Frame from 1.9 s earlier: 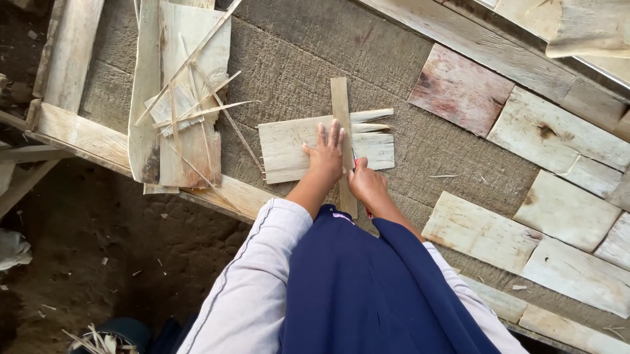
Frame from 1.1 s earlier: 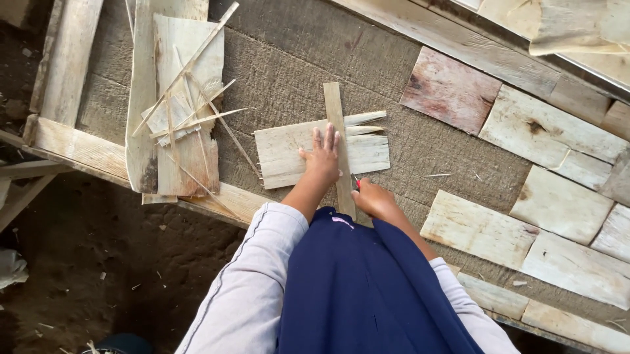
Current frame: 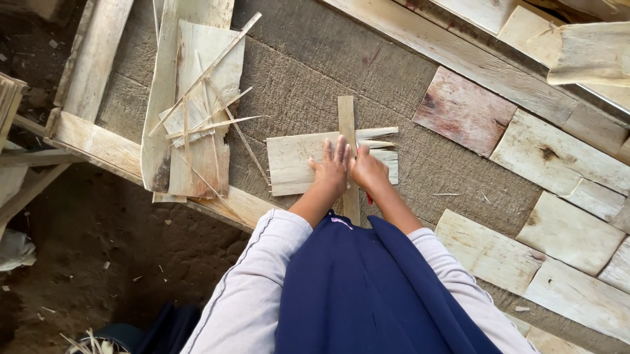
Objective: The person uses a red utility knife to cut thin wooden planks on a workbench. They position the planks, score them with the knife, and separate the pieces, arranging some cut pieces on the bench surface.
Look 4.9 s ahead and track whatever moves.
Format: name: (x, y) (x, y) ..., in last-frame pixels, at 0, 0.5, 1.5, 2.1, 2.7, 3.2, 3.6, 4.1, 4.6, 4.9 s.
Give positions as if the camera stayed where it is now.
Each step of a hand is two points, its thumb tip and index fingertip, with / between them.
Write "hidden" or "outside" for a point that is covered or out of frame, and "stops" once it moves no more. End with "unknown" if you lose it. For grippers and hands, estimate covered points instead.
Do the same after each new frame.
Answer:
red utility knife: (367, 194) (358, 178) (359, 145) (357, 149) (359, 177) (360, 203) (367, 164) (357, 149) (358, 172) (360, 190)
right hand: (348, 159)/(360, 156) (354, 186)/(365, 184) (351, 151)/(363, 150) (349, 152)/(361, 151) (354, 186)/(364, 185) (354, 215)/(365, 213) (358, 168)/(369, 168) (349, 154)/(361, 152) (352, 176)/(363, 174) (354, 198)/(365, 196)

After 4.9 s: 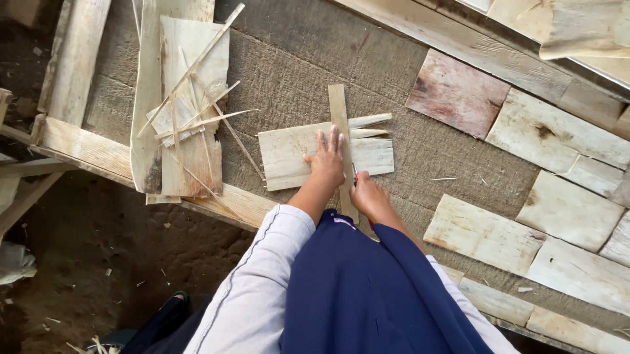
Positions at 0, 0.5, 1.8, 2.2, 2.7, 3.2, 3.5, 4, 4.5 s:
red utility knife: (355, 178) (368, 191) (415, 173) stops
long wooden straightedge strip: (345, 154) (348, 160) (343, 153) (342, 145) (340, 150) (339, 147) (339, 141) (341, 156) (351, 158)
wide split wood offcut: hidden hidden (371, 159) (370, 159) (354, 152) (367, 164) (367, 164) (368, 157) (371, 165)
left hand: (341, 180)/(341, 138) (340, 179)/(342, 138) (333, 180)/(340, 141) (332, 177)/(341, 140) (337, 181)/(339, 140) (343, 181)/(341, 137) (343, 182)/(341, 139) (342, 180)/(341, 137) (316, 154)/(314, 125)
right hand: (351, 186)/(361, 184) (362, 200)/(370, 201) (376, 152)/(387, 149) (370, 157)/(382, 160) (346, 159)/(361, 161) (376, 129)/(389, 115) (360, 117)/(363, 114) (351, 175)/(364, 142) (350, 185)/(367, 176)

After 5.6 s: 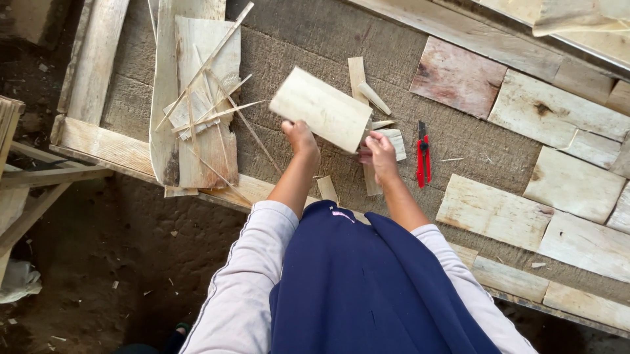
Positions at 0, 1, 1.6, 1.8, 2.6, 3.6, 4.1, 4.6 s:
red utility knife: (423, 157) (414, 145) (399, 136) (409, 138) (404, 148) (396, 160) (410, 162) (410, 187)
pale rectangular wooden sheet: (321, 109) (337, 123) (326, 126) (338, 142) (357, 145) (356, 147) (352, 145) (358, 140)
left hand: (306, 121)/(297, 117) (357, 127)/(356, 97) (347, 110)/(345, 105) (361, 124)/(362, 120) (383, 164)/(392, 140) (332, 139)/(315, 122) (315, 126)/(313, 117) (318, 123)/(314, 114)
right hand: (367, 137)/(367, 134) (408, 154)/(416, 149) (391, 141)/(397, 138) (402, 139)/(409, 136) (404, 161)/(411, 141) (391, 168)/(397, 167) (401, 161)/(405, 160) (417, 158)/(414, 152)

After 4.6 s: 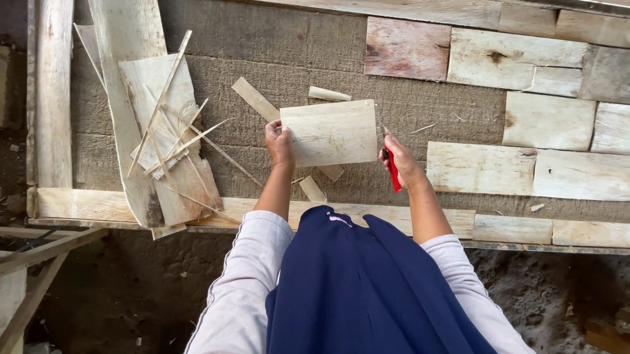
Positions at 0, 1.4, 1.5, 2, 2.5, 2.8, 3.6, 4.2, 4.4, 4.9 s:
red utility knife: (391, 165) (468, 141) (474, 138) (500, 124) (473, 125) (479, 125) (480, 125) (481, 125) (488, 123) (505, 134)
pale rectangular wooden sheet: (329, 134) (417, 124) (425, 122) (455, 109) (463, 107) (466, 107) stops
left hand: (286, 128)/(280, 121) (379, 121)/(370, 106) (389, 120)/(380, 104) (418, 111)/(416, 92) (422, 111)/(421, 96) (423, 112)/(423, 96) (427, 110)/(428, 100) (424, 111)/(425, 99) (427, 110)/(427, 98) (456, 126)/(470, 121)
right hand: (387, 136)/(385, 131) (455, 142)/(464, 133) (461, 139)/(469, 131) (486, 129)/(490, 125) (466, 133)/(474, 127) (471, 133)/(481, 125) (473, 132)/(481, 125) (475, 131)/(482, 124) (483, 130)/(489, 123) (498, 142)/(507, 136)

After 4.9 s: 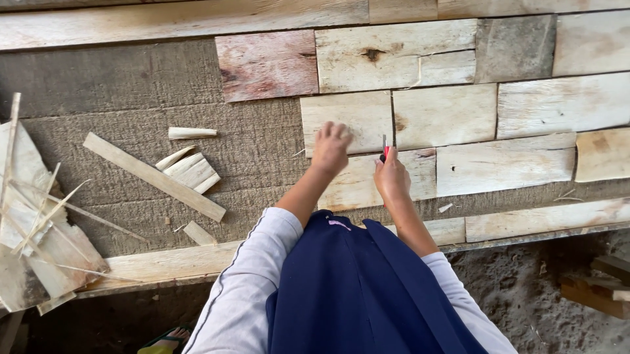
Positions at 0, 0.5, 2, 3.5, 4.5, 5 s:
red utility knife: (385, 152) (396, 163) stops
left hand: (336, 149)/(351, 141) (367, 170)/(380, 152) (368, 164)/(379, 153) stops
right hand: (376, 163)/(388, 153) (389, 172)/(399, 167) stops

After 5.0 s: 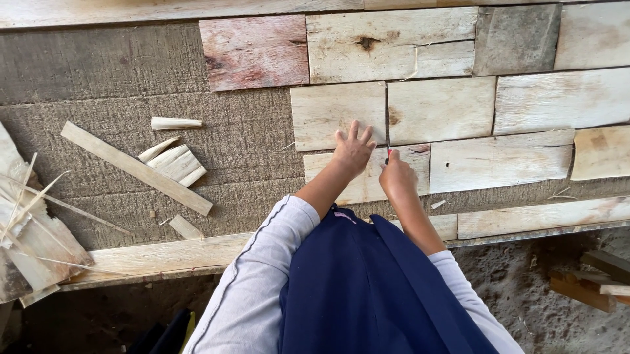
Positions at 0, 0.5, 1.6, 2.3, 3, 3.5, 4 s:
red utility knife: (388, 155) (388, 157) (347, 200) (341, 198) (335, 195) (350, 158) (376, 166)
pale rectangular wooden sheet: (338, 116) (338, 118) (279, 122) (266, 123) (283, 165) (299, 165) (301, 140)
left hand: (359, 159)/(372, 146) (341, 142)/(347, 130) (232, 139)/(235, 137) (221, 142)/(223, 138) (236, 154)/(239, 149) (251, 153)/(255, 149) (256, 139)/(259, 135)
right hand: (382, 166)/(392, 160) (378, 169)/(389, 161) (338, 163)/(336, 156) (324, 175)/(330, 156) (329, 166)/(332, 142) (340, 164)/(347, 143) (352, 168)/(365, 158)

